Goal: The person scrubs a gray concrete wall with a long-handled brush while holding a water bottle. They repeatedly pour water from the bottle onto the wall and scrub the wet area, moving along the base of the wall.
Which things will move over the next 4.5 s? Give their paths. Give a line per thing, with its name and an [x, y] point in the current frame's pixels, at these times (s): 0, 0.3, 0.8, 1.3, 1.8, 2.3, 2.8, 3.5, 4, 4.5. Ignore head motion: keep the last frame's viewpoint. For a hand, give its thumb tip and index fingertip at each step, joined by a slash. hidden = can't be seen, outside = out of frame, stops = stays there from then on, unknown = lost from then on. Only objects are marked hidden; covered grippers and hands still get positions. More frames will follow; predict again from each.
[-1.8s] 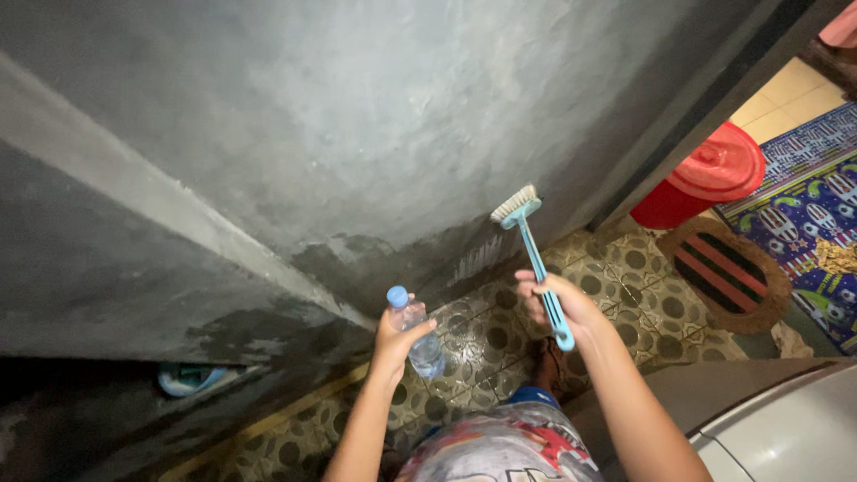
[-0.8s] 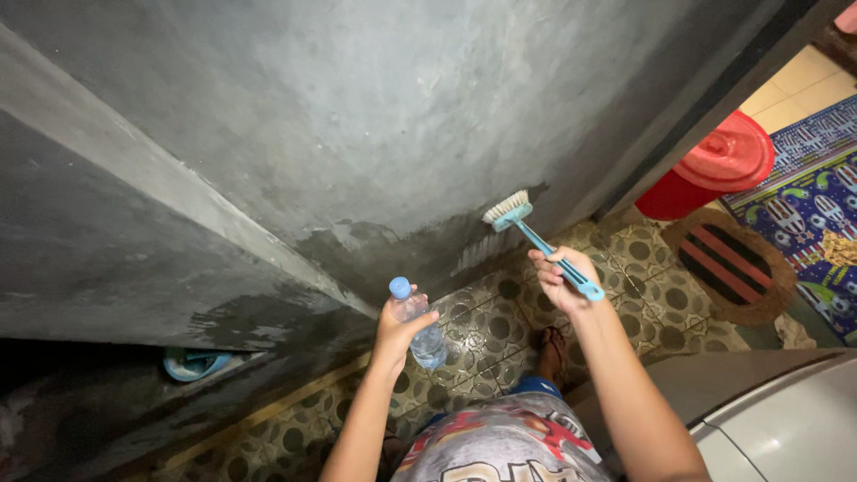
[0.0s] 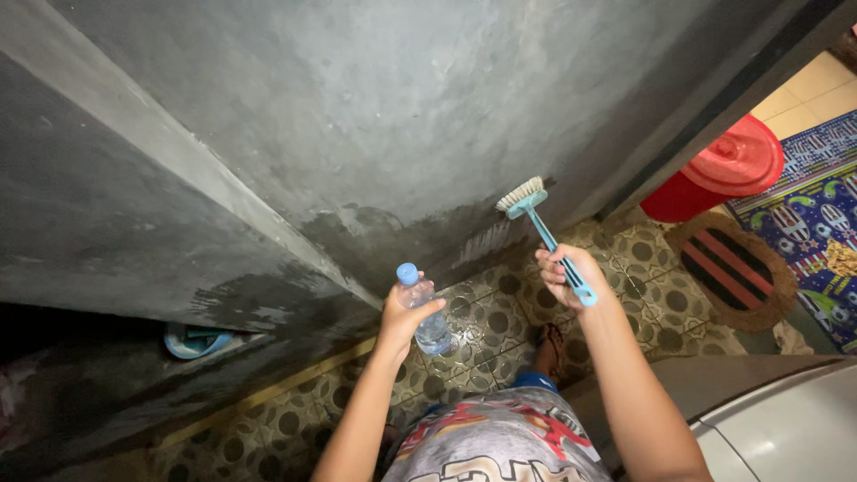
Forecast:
light blue long-handled scrub brush: [549, 241] [554, 241] [561, 238] [588, 229] [580, 236] [561, 250] [583, 266] [575, 265] [575, 261] [566, 253]
clear plastic water bottle with blue cap: [423, 311] [422, 312] [423, 310] [421, 306] [456, 289] [478, 279] [472, 274] [496, 274] [519, 261] [453, 285]
left hand: [440, 304]/[421, 275] [441, 305]/[421, 277] [440, 302]/[421, 274] [439, 299]/[420, 272] [477, 283]/[456, 257] [500, 273]/[482, 247] [493, 272]/[478, 244] [512, 264]/[502, 237] [534, 213]/[537, 231] [479, 274]/[464, 256]
right hand: [555, 257]/[546, 248] [563, 259]/[553, 254] [569, 249]/[561, 246] [601, 240]/[588, 235] [592, 250]/[582, 242] [567, 264]/[556, 263] [588, 272]/[580, 271] [577, 267]/[572, 263] [573, 264]/[565, 257] [567, 254]/[567, 256]

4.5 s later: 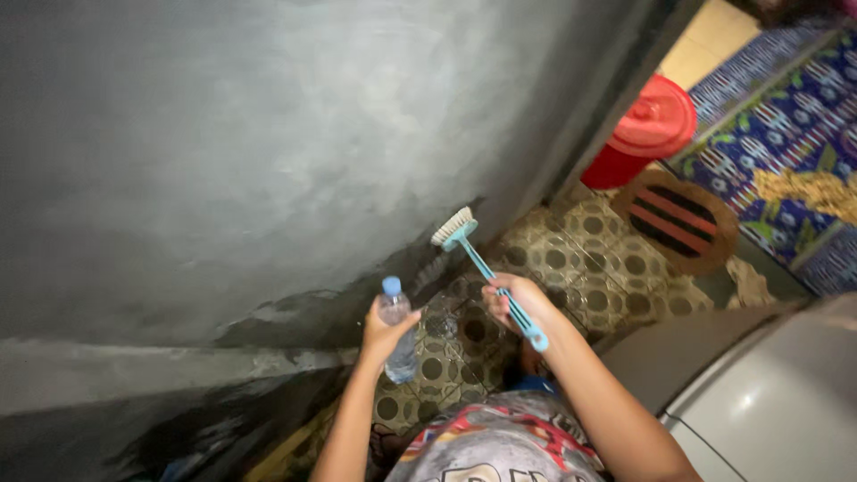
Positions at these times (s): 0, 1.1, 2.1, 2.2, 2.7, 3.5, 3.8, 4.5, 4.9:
light blue long-handled scrub brush: [490, 277] [480, 282] [495, 260] [486, 259] [490, 266] [480, 255] [498, 255] [509, 283] [507, 278]
clear plastic water bottle with blue cap: [396, 332] [424, 293] [384, 354] [385, 352] [385, 355] [389, 355] [382, 356] [400, 346] [397, 343]
left hand: [418, 314]/[400, 298] [440, 250]/[443, 262] [405, 342]/[385, 322] [407, 342]/[386, 321] [407, 344]/[385, 321] [410, 345]/[390, 322] [404, 344]/[384, 322] [421, 337]/[401, 311] [418, 339]/[398, 314]
right hand: [491, 278]/[492, 280] [483, 285]/[484, 292] [501, 258]/[495, 264] [490, 260]/[485, 265] [492, 263]/[491, 269] [482, 252]/[481, 259] [508, 254]/[506, 262] [508, 292]/[507, 267] [507, 295]/[498, 273]

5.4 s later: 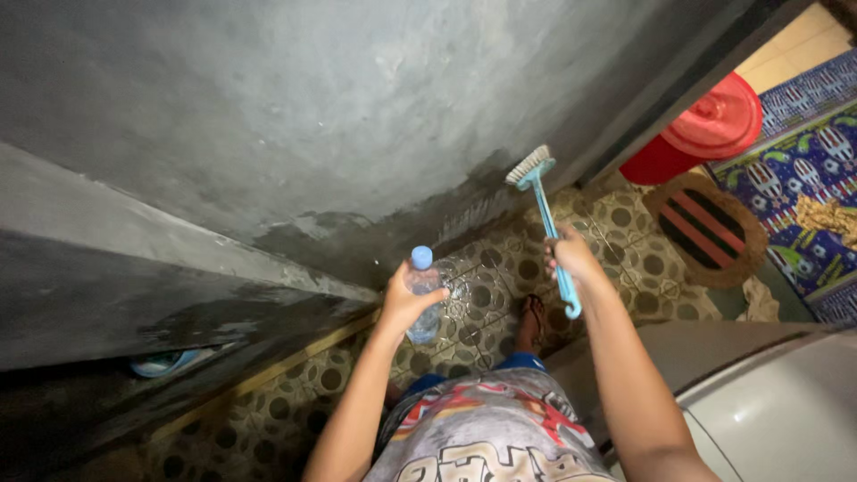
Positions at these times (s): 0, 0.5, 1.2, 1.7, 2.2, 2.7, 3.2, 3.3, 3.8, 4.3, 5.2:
light blue long-handled scrub brush: [550, 230] [545, 247] [533, 247] [491, 259] [444, 265] [424, 258] [410, 265] [403, 267] [412, 278] [422, 280] [502, 270]
clear plastic water bottle with blue cap: [423, 296] [423, 296] [423, 294] [390, 299] [363, 313] [360, 315] [350, 319] [350, 318] [342, 322] [330, 331] [362, 327]
left hand: [447, 293]/[430, 265] [446, 293]/[429, 264] [448, 290]/[431, 260] [413, 290]/[392, 266] [382, 302]/[360, 279] [379, 304]/[358, 280] [368, 306]/[347, 284] [368, 306]/[346, 283] [361, 309]/[339, 290] [346, 317]/[321, 300] [380, 316]/[358, 289]
right hand: [549, 248]/[547, 228] [541, 254]/[541, 234] [530, 256]/[528, 241] [488, 266]/[481, 255] [433, 270]/[419, 259] [418, 265]/[406, 262] [404, 275]/[391, 270] [397, 274]/[383, 271] [403, 290]/[390, 283] [418, 291]/[406, 280] [503, 279]/[501, 278]

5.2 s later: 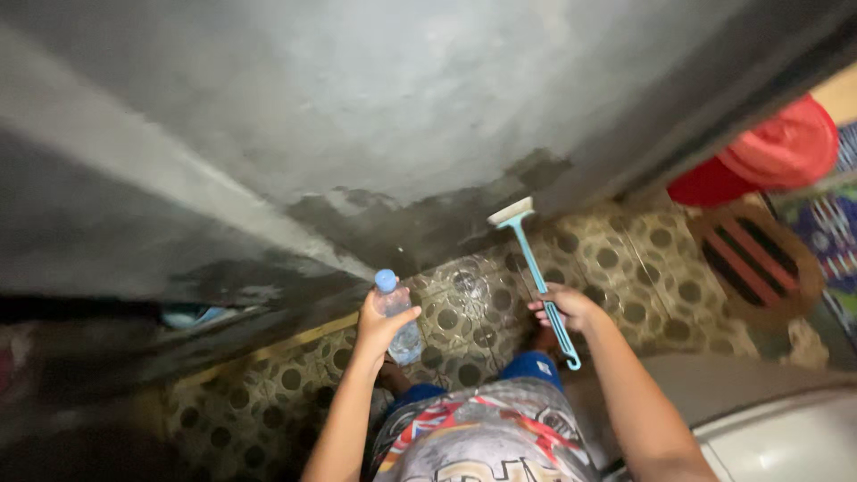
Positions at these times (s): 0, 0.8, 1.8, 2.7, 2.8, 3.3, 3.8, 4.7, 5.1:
clear plastic water bottle with blue cap: [398, 319] [439, 310] [421, 320] [427, 320] [427, 318] [424, 317] [424, 315] [427, 305] [433, 307]
left hand: [417, 310]/[397, 281] [460, 308]/[444, 278] [442, 315]/[424, 283] [450, 317]/[433, 288] [449, 315]/[433, 288] [445, 312]/[427, 282] [444, 309]/[427, 283] [447, 304]/[432, 276] [446, 307]/[439, 276]
right hand: [538, 290]/[536, 288] [540, 305]/[545, 307] [550, 303]/[544, 300] [554, 309]/[545, 306] [554, 309]/[549, 306] [551, 307]/[543, 301] [548, 308]/[542, 308] [523, 306]/[526, 309] [545, 294]/[542, 290]

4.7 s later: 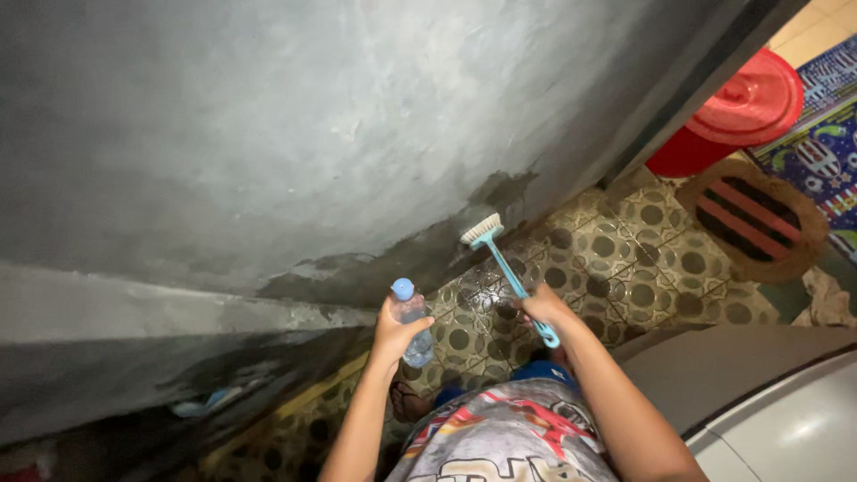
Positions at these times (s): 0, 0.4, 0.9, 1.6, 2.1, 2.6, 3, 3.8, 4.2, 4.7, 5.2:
light blue long-handled scrub brush: [514, 281] [532, 265] [537, 261] [559, 263] [547, 265] [544, 271] [541, 270] [533, 268] [538, 259] [534, 266] [534, 269]
clear plastic water bottle with blue cap: [411, 324] [419, 324] [442, 313] [479, 265] [468, 281] [453, 294] stops
left hand: [430, 319]/[412, 294] [431, 322]/[419, 292] [453, 313]/[446, 281] [489, 267]/[482, 240] [477, 281]/[467, 253] [462, 294]/[452, 267] stops
right hand: [512, 303]/[515, 306] [532, 286]/[530, 283] [545, 287]/[543, 280] [556, 284]/[555, 273] [557, 293]/[559, 278] [545, 291]/[549, 275] [544, 289]/[546, 276] [543, 286]/[541, 278] [544, 285]/[546, 282] [542, 281]/[541, 281] [539, 285]/[538, 276]

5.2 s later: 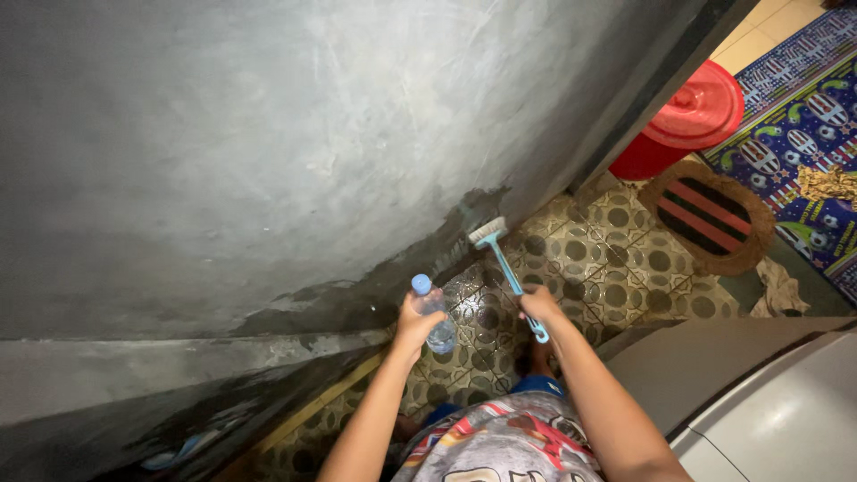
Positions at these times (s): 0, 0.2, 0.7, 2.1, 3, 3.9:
light blue long-handled scrub brush: [513, 281] [535, 267] [537, 265] [537, 257] [529, 262] [531, 266]
right hand: [519, 297]/[517, 287] [533, 292]/[533, 292] [533, 288]/[536, 281] [533, 281]/[533, 286] [538, 287]/[537, 287] [537, 287]/[537, 286]

